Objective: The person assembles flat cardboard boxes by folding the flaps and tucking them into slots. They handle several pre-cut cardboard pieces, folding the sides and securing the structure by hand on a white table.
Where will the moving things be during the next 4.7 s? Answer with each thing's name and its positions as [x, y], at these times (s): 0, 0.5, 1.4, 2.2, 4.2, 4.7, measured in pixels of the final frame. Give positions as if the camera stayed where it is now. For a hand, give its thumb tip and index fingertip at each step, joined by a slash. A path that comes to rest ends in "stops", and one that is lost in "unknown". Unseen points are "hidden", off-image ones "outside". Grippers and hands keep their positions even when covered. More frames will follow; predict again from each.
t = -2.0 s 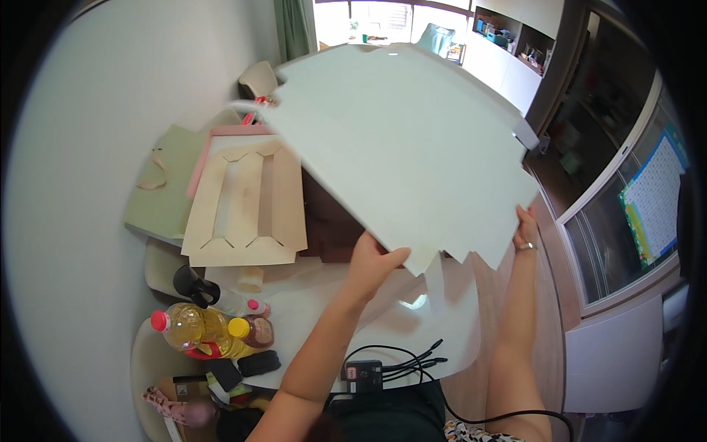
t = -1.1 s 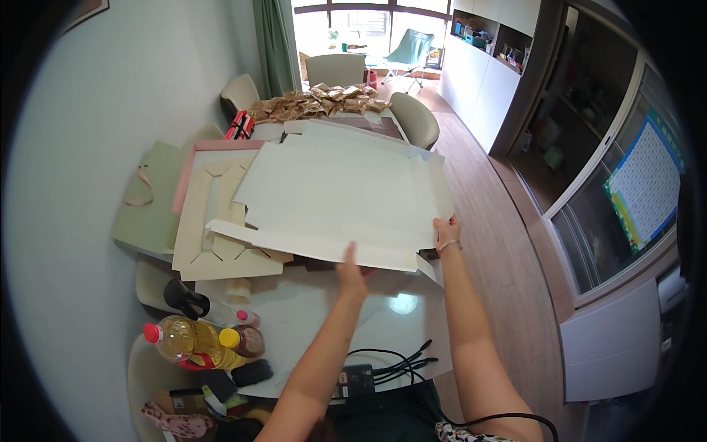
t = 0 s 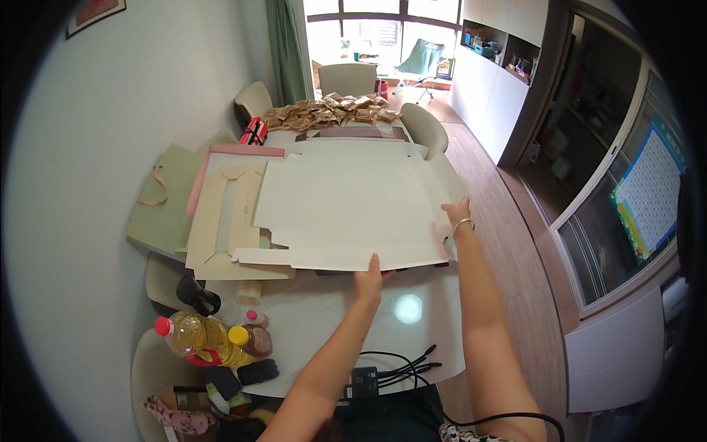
white and pale green cardboard box blank: [353, 204] [354, 213] [362, 218] [360, 218] [371, 219] [373, 216]
left hand: [375, 254]/[377, 250] [373, 279]/[376, 276] [351, 288]/[353, 286] [330, 284]/[350, 286] [358, 293]/[361, 286] [373, 289]/[376, 283]
right hand: [444, 205]/[454, 196] [385, 285]/[379, 271] [377, 294]/[380, 291] [364, 297]/[356, 286] [387, 290]/[384, 284] [403, 286]/[400, 281]

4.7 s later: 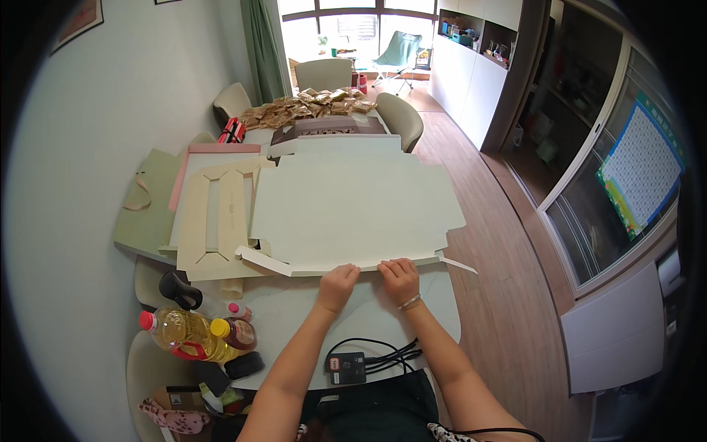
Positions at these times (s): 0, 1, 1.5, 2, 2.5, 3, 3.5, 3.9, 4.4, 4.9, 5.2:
white and pale green cardboard box blank: [349, 203] [351, 207] [352, 207] [352, 206] [351, 204] [350, 200] [349, 203] [351, 198] [356, 214] stops
left hand: [354, 276]/[357, 269] [383, 282]/[389, 271] [387, 283]/[391, 274] [366, 278]/[368, 271] [364, 261]/[361, 263] [344, 247]/[334, 247] [305, 264]/[291, 256] [306, 253]/[285, 246] [319, 263]/[305, 260] [344, 268]/[341, 268] [366, 282]/[364, 268]
right hand: [384, 271]/[381, 266] [406, 275]/[403, 272] [415, 277]/[414, 275] [420, 270]/[417, 269] [388, 260]/[389, 260] [387, 244]/[389, 244] [393, 249]/[395, 249] [399, 245]/[399, 243] [405, 260]/[404, 260] [396, 255]/[403, 256] [394, 254]/[398, 250]

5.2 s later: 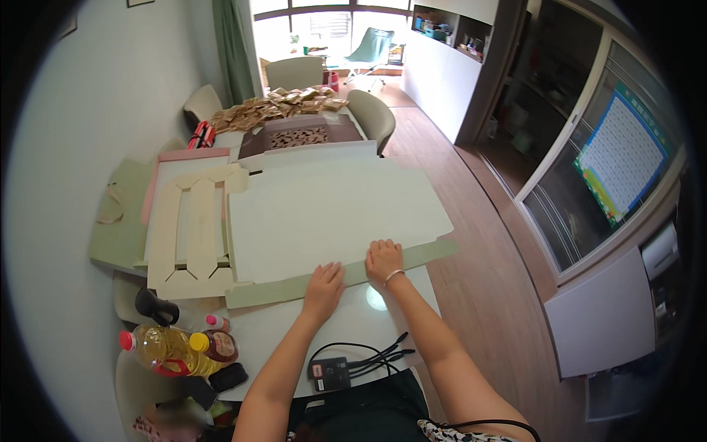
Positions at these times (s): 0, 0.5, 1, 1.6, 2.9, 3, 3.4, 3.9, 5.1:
white and pale green cardboard box blank: [334, 218] [335, 218] [335, 218] [332, 218] [332, 224] [335, 225] [341, 230] stops
left hand: [344, 284]/[341, 270] [352, 288]/[349, 268] [352, 287]/[358, 268] [353, 289]/[357, 272] [352, 286]/[355, 273] [355, 286]/[353, 274] [353, 293]/[340, 285] [353, 294]/[342, 286] [304, 299]/[301, 295]
right hand: [371, 254]/[374, 250] [353, 266]/[366, 240] [361, 268]/[383, 244] [387, 263]/[409, 244] [385, 275]/[383, 268] [385, 275]/[385, 270] [368, 285]/[373, 278] [360, 289]/[364, 280] [328, 298]/[335, 286]

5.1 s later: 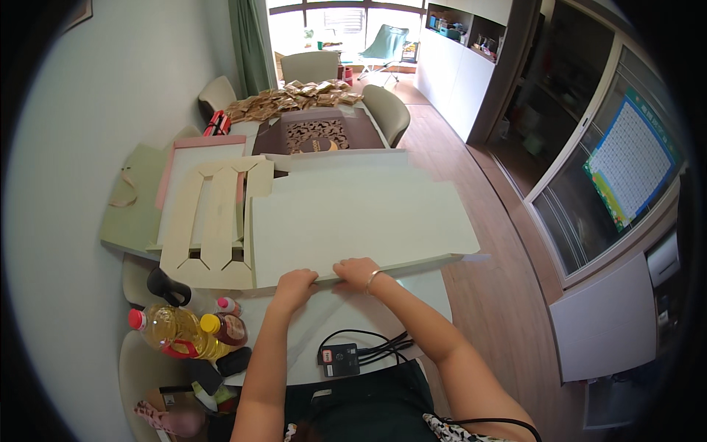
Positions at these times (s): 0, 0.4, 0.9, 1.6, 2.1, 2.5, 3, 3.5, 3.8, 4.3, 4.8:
white and pale green cardboard box blank: [356, 223] [357, 221] [345, 217] [365, 197] [365, 207] stops
left hand: [314, 287]/[312, 283] [318, 287]/[315, 283] [352, 277]/[356, 277] [312, 205]/[302, 189] [328, 231]/[303, 223] [330, 235]/[310, 214] [323, 274]/[335, 265] [329, 287]/[328, 270] stops
right hand: [338, 287]/[345, 275] [398, 277]/[412, 263] [418, 273]/[426, 263] [378, 257]/[379, 249] [325, 268]/[337, 263] [325, 269]/[331, 268] [325, 292]/[328, 270] [338, 299]/[335, 282] [336, 314]/[341, 303] [371, 278]/[364, 277] [373, 261]/[362, 262]

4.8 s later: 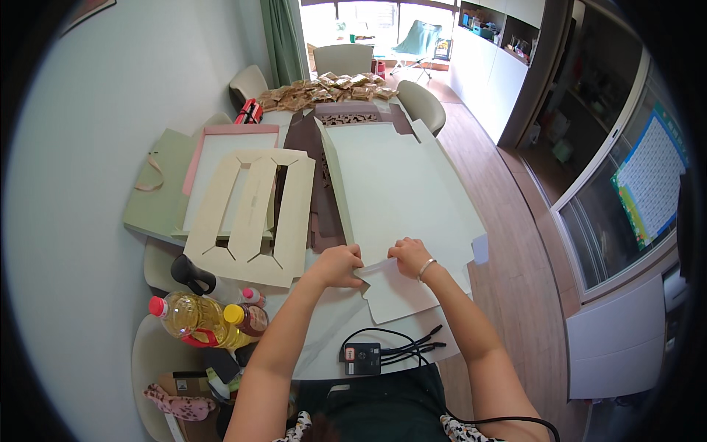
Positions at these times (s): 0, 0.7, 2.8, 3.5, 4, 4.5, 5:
white and pale green cardboard box blank: [401, 203] [401, 203] [389, 192] stops
left hand: [358, 283]/[360, 270] [362, 278]/[362, 271] [358, 277]/[352, 266] [359, 266]/[351, 243] [355, 248]/[353, 248] [351, 245]/[349, 247] [351, 241]/[347, 245]
right hand: [402, 260]/[392, 260] [398, 311]/[401, 305] [361, 259]/[364, 247] [357, 250]/[364, 249] [363, 245]/[371, 246] [385, 242]/[400, 242] [395, 235]/[412, 239]

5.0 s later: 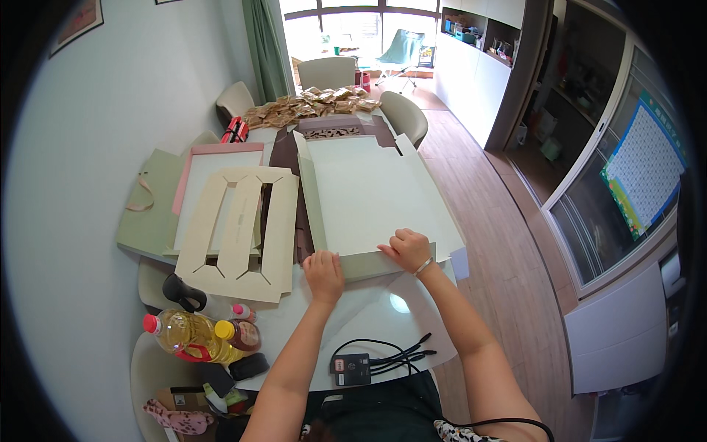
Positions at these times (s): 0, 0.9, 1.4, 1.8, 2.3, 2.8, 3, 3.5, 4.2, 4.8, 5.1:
white and pale green cardboard box blank: [371, 199] [374, 197] [374, 199] [373, 203] [365, 208] [353, 208] [352, 208] [355, 208] stops
left hand: [337, 255]/[333, 259] [354, 253]/[349, 257] [355, 259]/[352, 263] [350, 283]/[347, 276] [320, 278]/[323, 276] [369, 285]/[363, 276] [367, 283]/[361, 275] [373, 284]/[365, 275] [376, 286]/[366, 280] [381, 291]/[369, 283] [382, 292]/[370, 286]
right hand: [380, 247]/[397, 250] [393, 240]/[407, 246] [370, 280]/[365, 271] [368, 275]/[363, 270] [387, 279]/[385, 274] [378, 286]/[380, 279] [410, 284]/[408, 269] [438, 305]/[432, 290] [419, 300]/[417, 294] [412, 276]/[417, 275] [414, 277]/[435, 249]

